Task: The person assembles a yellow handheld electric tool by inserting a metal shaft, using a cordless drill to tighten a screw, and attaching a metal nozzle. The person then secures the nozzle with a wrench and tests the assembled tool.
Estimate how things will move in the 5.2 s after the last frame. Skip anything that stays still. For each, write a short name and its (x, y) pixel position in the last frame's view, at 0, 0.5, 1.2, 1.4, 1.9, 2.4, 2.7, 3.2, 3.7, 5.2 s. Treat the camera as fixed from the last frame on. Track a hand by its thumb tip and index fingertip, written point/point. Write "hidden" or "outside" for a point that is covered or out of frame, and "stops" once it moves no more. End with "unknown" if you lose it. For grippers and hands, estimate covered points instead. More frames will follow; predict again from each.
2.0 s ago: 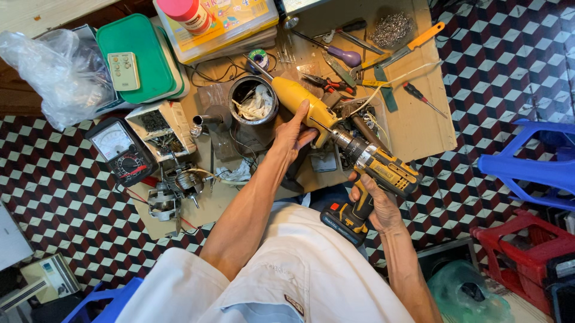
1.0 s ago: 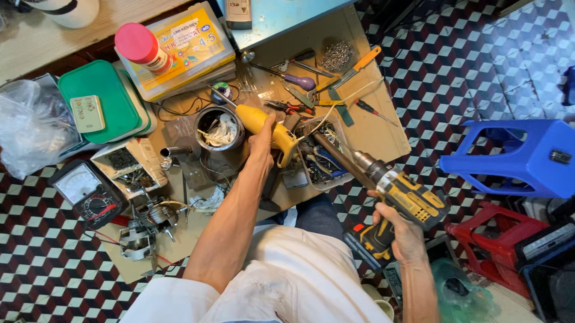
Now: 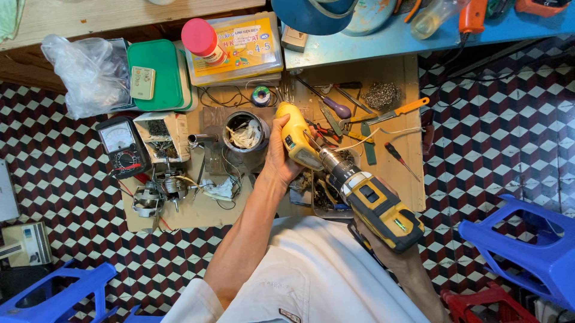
yellow handheld electric tool with metal shaft: (295, 133) (294, 135) (289, 138) (290, 138) (282, 138) (289, 137) (296, 132) (296, 128) (300, 134) (331, 159)
yellow and black cordless drill: (378, 207) (367, 211) (347, 217) (344, 218) (391, 225) (400, 175) (380, 148) (360, 141) stops
left hand: (286, 115)/(300, 119) (285, 117)/(301, 123) (286, 122)/(297, 129) (288, 123)/(297, 130) (280, 123)/(290, 130) (289, 130)/(296, 131) (300, 127)/(309, 131) (303, 131)/(311, 133) (308, 135)/(315, 134) (274, 86)/(285, 87)
right hand: (359, 222)/(365, 194) (351, 222)/(365, 183) (347, 225)/(345, 177) (349, 226)/(343, 179) (377, 238)/(394, 203) (390, 182)/(387, 172) (367, 163)/(370, 163) (320, 153)/(320, 143) (323, 161)/(328, 148) (330, 188)/(345, 149)

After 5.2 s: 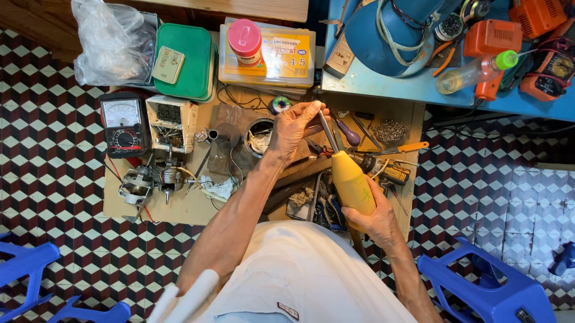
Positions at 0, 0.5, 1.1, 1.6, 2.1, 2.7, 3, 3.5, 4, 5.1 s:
yellow handheld electric tool with metal shaft: (351, 184) (350, 179) (352, 179) (352, 178) (353, 183) (351, 182) (349, 184) (329, 170) (341, 166) (343, 177)
left hand: (316, 104)/(322, 106) (310, 102)/(309, 107) (309, 102)/(307, 107) (309, 99)/(304, 106) (303, 103)/(318, 105) (308, 102)/(316, 105) (300, 100)/(308, 103) (291, 123)/(309, 135) (292, 110)/(306, 116) (304, 112)/(313, 111)
right hand: (344, 210)/(361, 176) (346, 204)/(366, 168) (349, 207)/(360, 171) (349, 204)/(365, 167) (348, 208)/(356, 175) (346, 207)/(356, 173) (345, 207)/(356, 173) (339, 206)/(354, 169) (353, 199)/(360, 171) (347, 216)/(359, 181)

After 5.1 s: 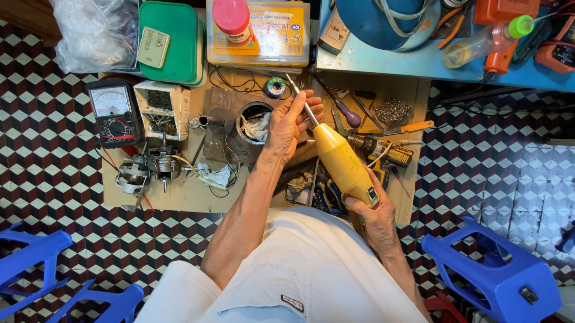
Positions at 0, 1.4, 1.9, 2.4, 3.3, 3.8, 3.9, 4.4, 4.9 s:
yellow handheld electric tool with metal shaft: (342, 162) (326, 178) (324, 180) (324, 180) (324, 182) (327, 184) (328, 184) (331, 183) (333, 175)
left hand: (300, 95)/(311, 93) (326, 118)/(336, 129) (332, 121)/(339, 135) (335, 122)/(341, 137) (335, 124)/(342, 139) (340, 163)/(339, 169) (340, 162)/(340, 168) (345, 162)/(341, 164) (350, 164)/(337, 155)
right hand: (347, 202)/(360, 166) (354, 102)/(341, 107) (337, 89)/(329, 97) (342, 88)/(332, 97) (341, 95)/(330, 106) (344, 106)/(337, 116) (343, 105)/(337, 115) (343, 108)/(337, 115) (340, 121)/(331, 131)

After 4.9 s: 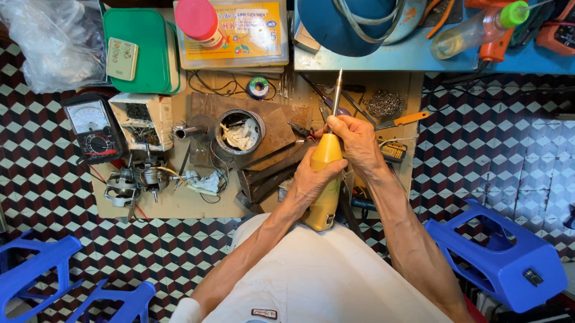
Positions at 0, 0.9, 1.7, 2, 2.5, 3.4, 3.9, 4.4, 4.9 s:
yellow handheld electric tool with metal shaft: (326, 175) (320, 165) (316, 169) (310, 177) (307, 176) (307, 176) (309, 179) stops
left hand: (342, 164)/(331, 152) (341, 170)/(317, 139) (331, 154)/(314, 135) (312, 143)/(312, 138) (308, 146)/(308, 138) (309, 146)/(308, 138) (314, 152)/(313, 143) (317, 153)/(314, 144) (319, 153)/(318, 146)
right hand: (331, 119)/(322, 129) (333, 122)/(320, 126) (324, 119)/(314, 124) (332, 89)/(329, 94) (338, 44)/(340, 42) (335, 74)/(333, 61) (342, 77)/(341, 74) (351, 77)/(342, 73) (346, 78)/(335, 74)

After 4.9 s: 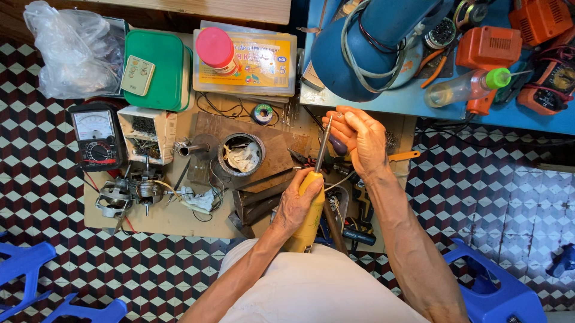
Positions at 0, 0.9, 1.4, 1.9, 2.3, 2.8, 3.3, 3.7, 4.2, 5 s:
yellow handheld electric tool with metal shaft: (311, 207) (310, 208) (311, 201) (310, 188) (310, 188) (311, 188) (309, 190) (318, 183) (324, 195) (327, 197)
left hand: (320, 181)/(318, 173) (322, 180)/(318, 173) (323, 178)/(314, 169) (324, 179)/(313, 165) (324, 182)/(313, 164) (326, 184)/(317, 167) (319, 171)/(305, 159) (319, 170)/(301, 157) (204, 167)/(193, 163) (181, 147)/(188, 148)
right hand: (350, 114)/(339, 108) (342, 117)/(337, 112) (337, 123)/(338, 112) (343, 126)/(335, 122) (344, 131)/(338, 126) (349, 132)/(339, 129) (329, 187)/(335, 162) (307, 199)/(322, 167) (310, 211)/(328, 179) (311, 212)/(333, 181)

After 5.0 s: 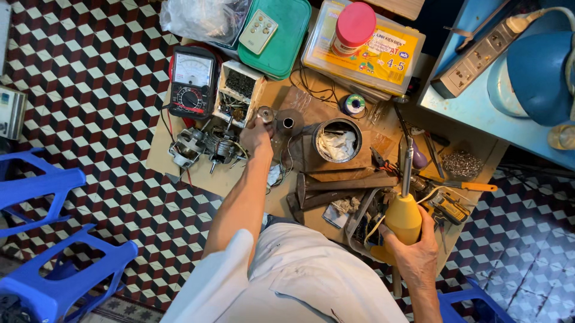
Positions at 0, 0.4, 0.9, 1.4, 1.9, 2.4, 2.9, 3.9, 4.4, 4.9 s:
yellow handheld electric tool with metal shaft: (402, 219) (402, 217) (403, 213) (403, 212) (397, 211) (397, 208) (396, 208) (397, 211) (397, 218) (397, 218)
shiny bell-shaped metal nozzle: (265, 116) (292, 111) (354, 108) (370, 113) (377, 112) (392, 119) (393, 122) (398, 123) (423, 132) (435, 132)
left hand: (257, 116)/(260, 119) (282, 106)/(281, 101) (350, 100)/(358, 91) (363, 89)/(379, 109) (368, 88)/(380, 111) (390, 96)/(379, 120) (397, 105)/(382, 116) (403, 135)/(398, 112) (417, 145)/(411, 114) (428, 145)/(429, 140)
right hand: (382, 228)/(412, 206) (383, 225)/(412, 205) (384, 224)/(411, 200) (387, 224)/(412, 201) (385, 226)/(409, 199) (385, 225)/(408, 197) (383, 225)/(403, 197) (383, 225)/(403, 200) stops

